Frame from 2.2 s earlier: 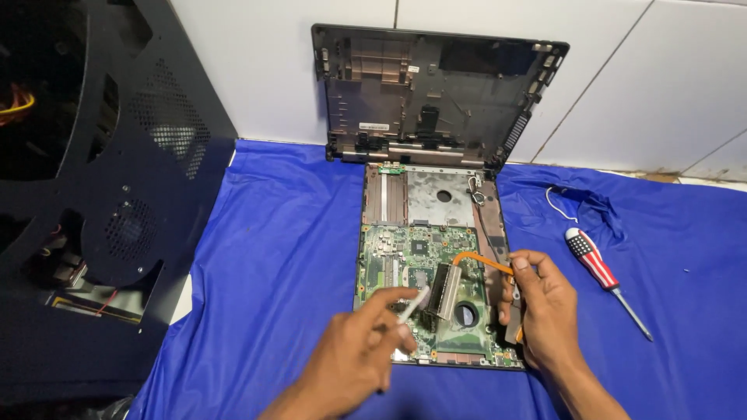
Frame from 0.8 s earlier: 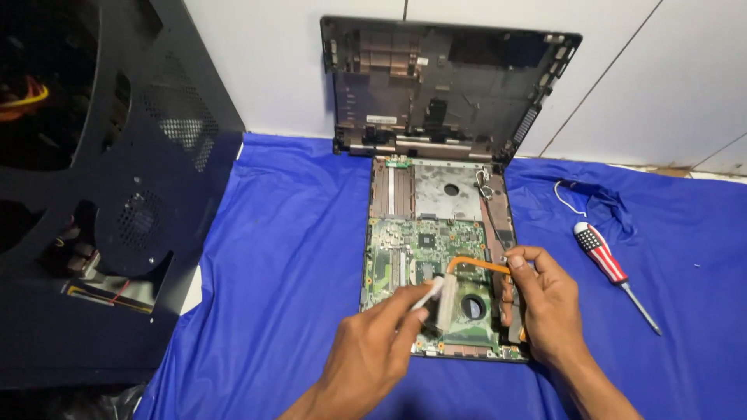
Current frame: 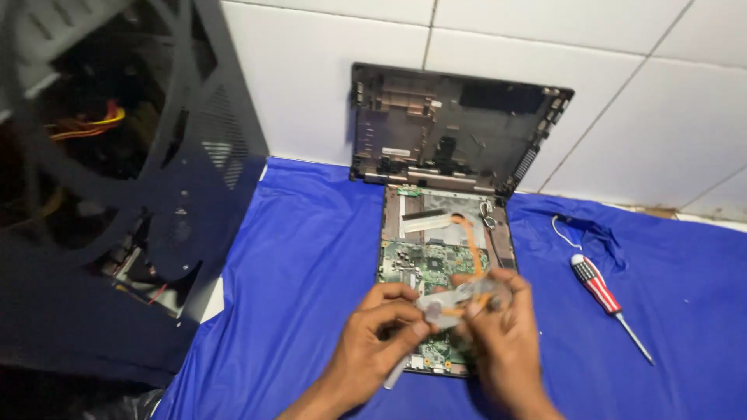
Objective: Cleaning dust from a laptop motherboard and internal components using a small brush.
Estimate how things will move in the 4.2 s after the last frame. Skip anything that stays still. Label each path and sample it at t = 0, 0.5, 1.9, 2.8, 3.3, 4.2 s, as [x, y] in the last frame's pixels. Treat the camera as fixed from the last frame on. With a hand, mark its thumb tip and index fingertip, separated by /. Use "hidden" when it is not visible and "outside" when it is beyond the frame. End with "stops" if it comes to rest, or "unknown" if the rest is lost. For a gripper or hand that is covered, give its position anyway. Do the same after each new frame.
white and pink toothbrush: [409, 348] [419, 340] [487, 295] [476, 293] [466, 306] [464, 315]
laptop heatsink with copper pipe: [473, 266] [434, 282] [367, 311] [370, 295] [382, 299] [386, 306]
left hand: [426, 327]/[431, 324] [429, 329]/[431, 315] [417, 326]/[390, 341] [401, 305]/[366, 340] [411, 318]/[414, 343] [411, 320]/[378, 348]
right hand: [469, 306]/[489, 277] [413, 360]/[436, 319] [494, 312]/[484, 290] [490, 311]/[475, 277] [485, 316]/[462, 295] [483, 325]/[464, 310]

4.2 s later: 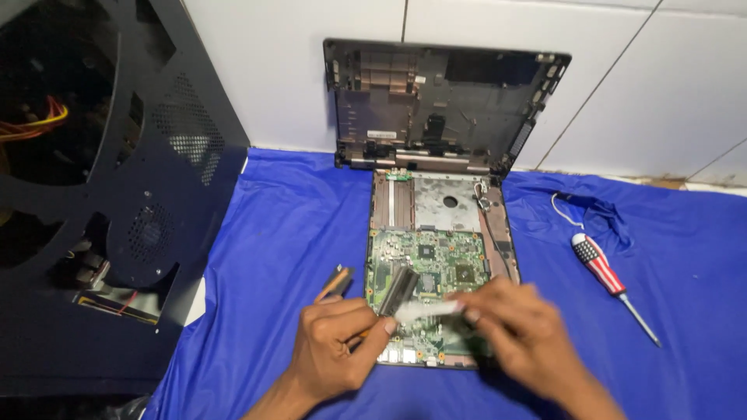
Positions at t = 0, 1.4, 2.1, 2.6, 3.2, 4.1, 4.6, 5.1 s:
white and pink toothbrush: [451, 307] [516, 287] [536, 329] [444, 310] [450, 296] [434, 307] [438, 305] [442, 304]
laptop heatsink with copper pipe: [364, 303] [351, 283] [382, 302] [333, 299] [349, 298] [346, 292] [341, 288] [336, 286]
left hand: [391, 318]/[357, 349] [403, 324]/[396, 324] [448, 371]/[431, 305] [409, 321]/[388, 291] [395, 313]/[386, 289] [393, 312]/[387, 288] [388, 308]/[382, 286] [385, 308]/[380, 276]
right hand: [471, 317]/[451, 302] [485, 299]/[476, 272] [466, 322]/[465, 335] [462, 319]/[451, 310] [468, 303]/[458, 295] [453, 317]/[444, 308] [455, 319]/[446, 308] [463, 316]/[453, 300]

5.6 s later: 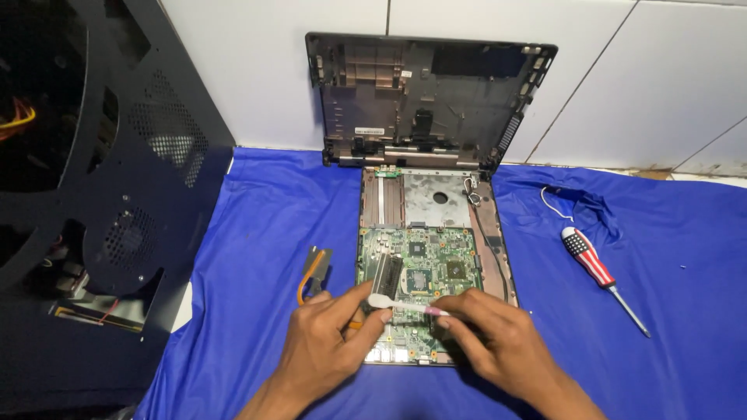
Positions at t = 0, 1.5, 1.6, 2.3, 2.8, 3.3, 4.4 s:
white and pink toothbrush: [428, 309] [439, 303] [447, 298] [458, 279] [461, 274] [439, 291] [476, 266]
laptop heatsink with copper pipe: [336, 294] [339, 297] [334, 295] [333, 294] [329, 286] [294, 257] [302, 245]
left hand: [386, 313]/[376, 293] [392, 319]/[379, 293] [386, 313]/[377, 292] [389, 313]/[384, 293] [374, 308]/[372, 272] [351, 292]/[350, 261] [336, 297]/[348, 276]
right hand: [442, 324]/[432, 310] [454, 311]/[443, 302] [465, 306]/[454, 293] [474, 292]/[465, 279] [479, 287]/[471, 274] [462, 302]/[445, 287] [492, 278]/[484, 261]

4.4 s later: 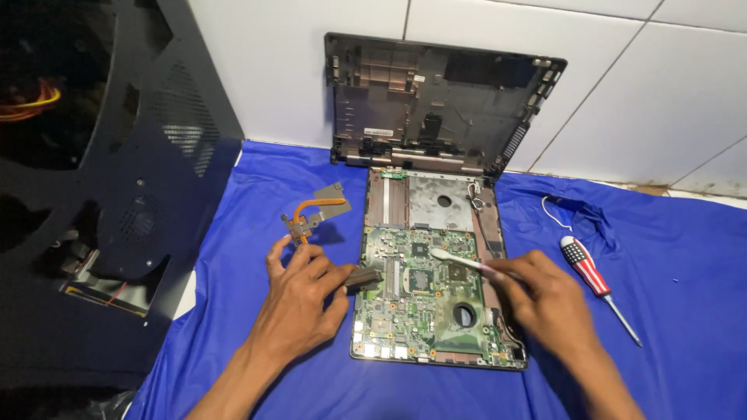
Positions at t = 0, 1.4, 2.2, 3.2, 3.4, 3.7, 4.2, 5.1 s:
white and pink toothbrush: [479, 267] [518, 263] [491, 259] [426, 236] [431, 236] [429, 247] [447, 252] [438, 304]
left hand: [341, 291]/[353, 272] [385, 312]/[390, 289] [405, 329]/[396, 269] [403, 326]/[377, 265] [398, 324]/[370, 264] [397, 321]/[365, 260] [397, 321]/[373, 263] [388, 371]/[378, 269]
right hand: [493, 280]/[486, 263] [537, 273]/[524, 260] [502, 266]/[506, 264] [454, 246]/[428, 237] [463, 244]/[433, 239] [455, 251]/[434, 245] [477, 260]/[453, 249] [459, 300]/[459, 307]

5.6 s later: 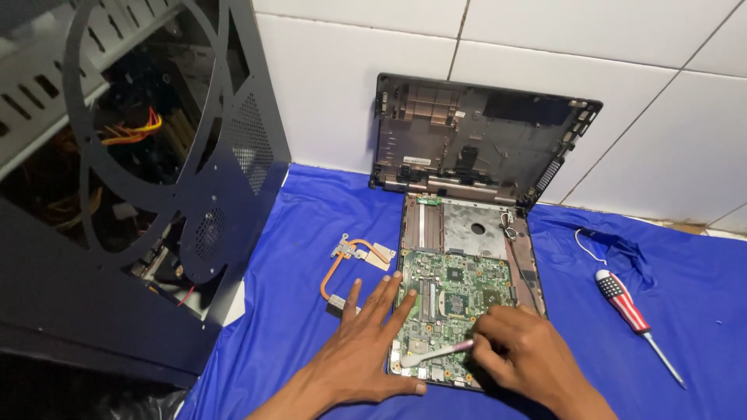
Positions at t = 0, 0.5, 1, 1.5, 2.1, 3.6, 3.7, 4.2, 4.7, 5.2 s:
white and pink toothbrush: [460, 346] [465, 346] [466, 370] [481, 371] [502, 365] [505, 332] [509, 318] [468, 327] [453, 340] [479, 326]
left hand: [427, 391]/[416, 290] [413, 396]/[417, 291] [413, 394]/[416, 291] [411, 394]/[415, 291] [411, 395]/[416, 291] [414, 396]/[419, 291] [414, 395]/[419, 290] [415, 395]/[418, 290] [419, 395]/[400, 281] [418, 397]/[400, 288]
right hand: [474, 337]/[486, 348] [477, 328]/[494, 340] [475, 351]/[497, 365] [484, 350]/[514, 365] [505, 324]/[537, 353] [511, 306]/[534, 327] [520, 290]/[545, 312] [474, 315]/[490, 316] [479, 340]/[462, 321] [504, 323]/[502, 317]

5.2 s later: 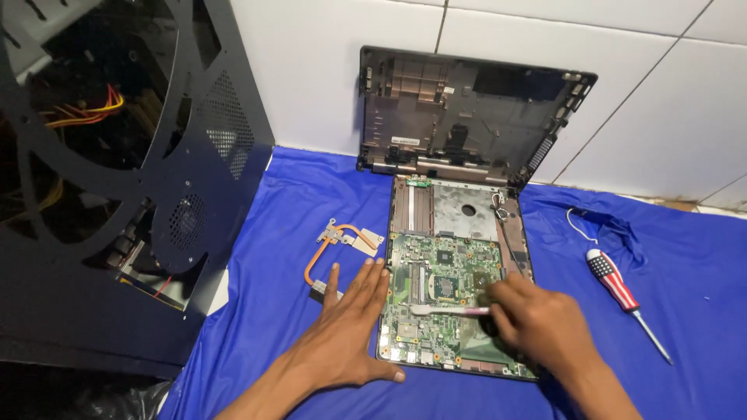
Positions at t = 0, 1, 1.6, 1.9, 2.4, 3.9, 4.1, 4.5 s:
white and pink toothbrush: [469, 310] [438, 276] [463, 243] [482, 251] [541, 266] [557, 323] [559, 324] [540, 334]
left hand: [407, 382]/[388, 273] [389, 357]/[381, 270] [388, 358]/[380, 271] [389, 357]/[383, 270] [391, 354]/[385, 268] [394, 330]/[382, 266] stops
right hand: [494, 307]/[493, 300] [448, 295]/[448, 274] [469, 255]/[466, 243] [504, 266]/[488, 250] [565, 274]/[551, 265] [564, 292]/[582, 312] [568, 294]/[589, 310] [547, 306]/[561, 317]

